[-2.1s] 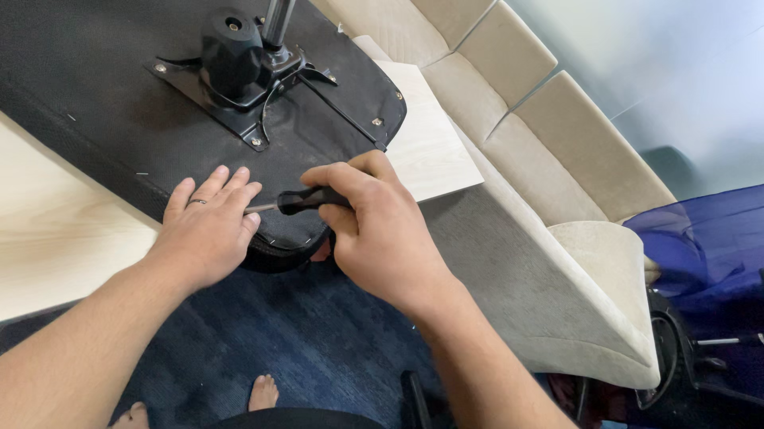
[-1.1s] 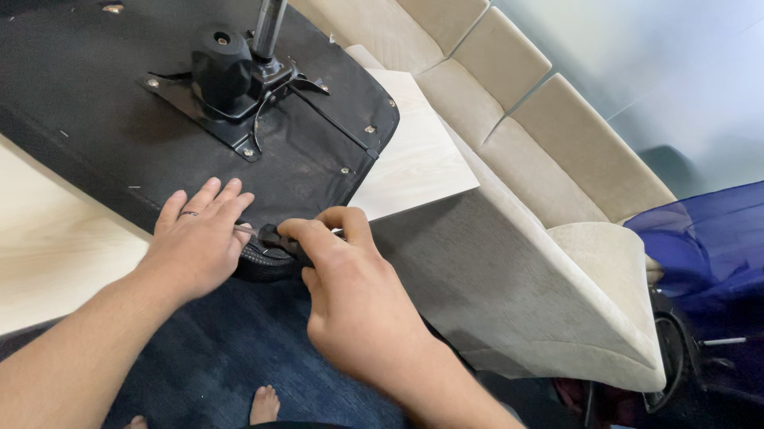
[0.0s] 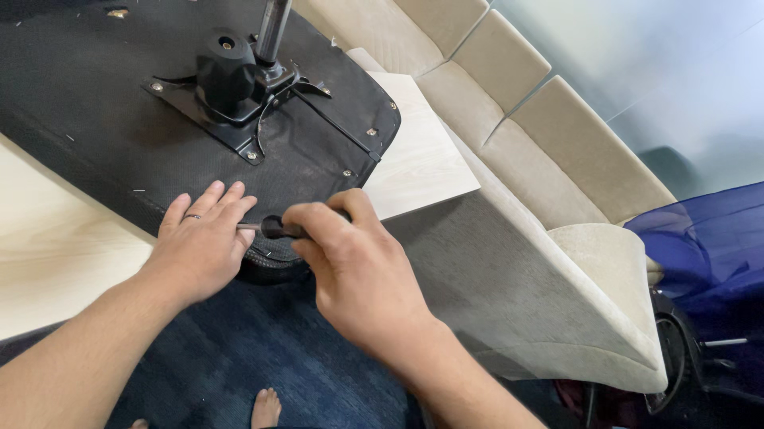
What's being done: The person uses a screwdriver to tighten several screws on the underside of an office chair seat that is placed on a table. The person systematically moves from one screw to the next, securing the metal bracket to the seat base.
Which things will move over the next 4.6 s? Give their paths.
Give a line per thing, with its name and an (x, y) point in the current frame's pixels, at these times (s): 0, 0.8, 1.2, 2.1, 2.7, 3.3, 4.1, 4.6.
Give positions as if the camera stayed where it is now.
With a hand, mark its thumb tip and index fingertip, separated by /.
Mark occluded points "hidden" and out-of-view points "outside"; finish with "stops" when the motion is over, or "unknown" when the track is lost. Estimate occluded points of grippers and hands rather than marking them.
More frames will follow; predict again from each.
black-handled screwdriver: (276, 226) (283, 236) (276, 230) (262, 234) (267, 239) (282, 234) (283, 231) (282, 224)
left hand: (250, 229)/(249, 197) (246, 233)/(245, 197) (245, 233)/(245, 199) (242, 235)/(252, 220) (254, 246)/(264, 226) (269, 239)/(287, 218) (276, 247)/(292, 212) (262, 237)/(287, 205)
right hand: (297, 248)/(295, 213) (297, 259)/(317, 230) (295, 241)/(306, 230) (276, 267)/(275, 224) (265, 264)/(268, 217) (280, 255)/(289, 222) (277, 248)/(296, 229) (290, 246)/(305, 215)

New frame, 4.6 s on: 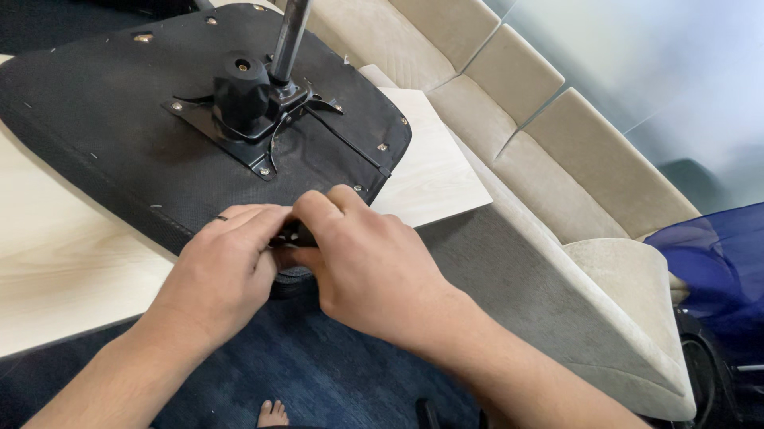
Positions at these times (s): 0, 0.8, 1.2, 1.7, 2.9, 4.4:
black-handled screwdriver: (291, 235) (300, 226) (292, 228) (293, 228) (283, 217) (333, 221)
left hand: (273, 247)/(297, 216) (288, 255)/(302, 211) (262, 236)/(284, 217) (272, 237)/(287, 218) (283, 226)/(290, 212) (146, 174)/(125, 145)
right hand: (298, 256)/(313, 226) (294, 245)/(322, 232) (298, 249)/(294, 217) (301, 248)/(302, 217) (293, 234)/(310, 215) (352, 271)/(341, 265)

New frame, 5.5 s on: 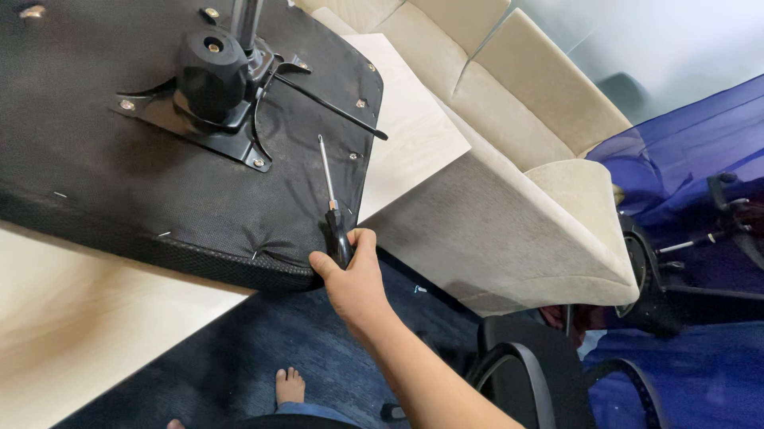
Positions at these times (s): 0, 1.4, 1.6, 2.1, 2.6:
black-handled screwdriver: (334, 211) (381, 181) (388, 226) (387, 246) (384, 241)
black office chair: (185, 129) (278, 123) stops
left hand: (86, 199)/(50, 203) (276, 196)/(247, 173) (295, 203)/(281, 190) (284, 199)/(271, 199) (277, 199)/(266, 199)
right hand: (313, 254)/(342, 246) (381, 213)/(385, 207) (398, 257)/(395, 249) (405, 275)/(395, 266) (411, 260)/(391, 246)

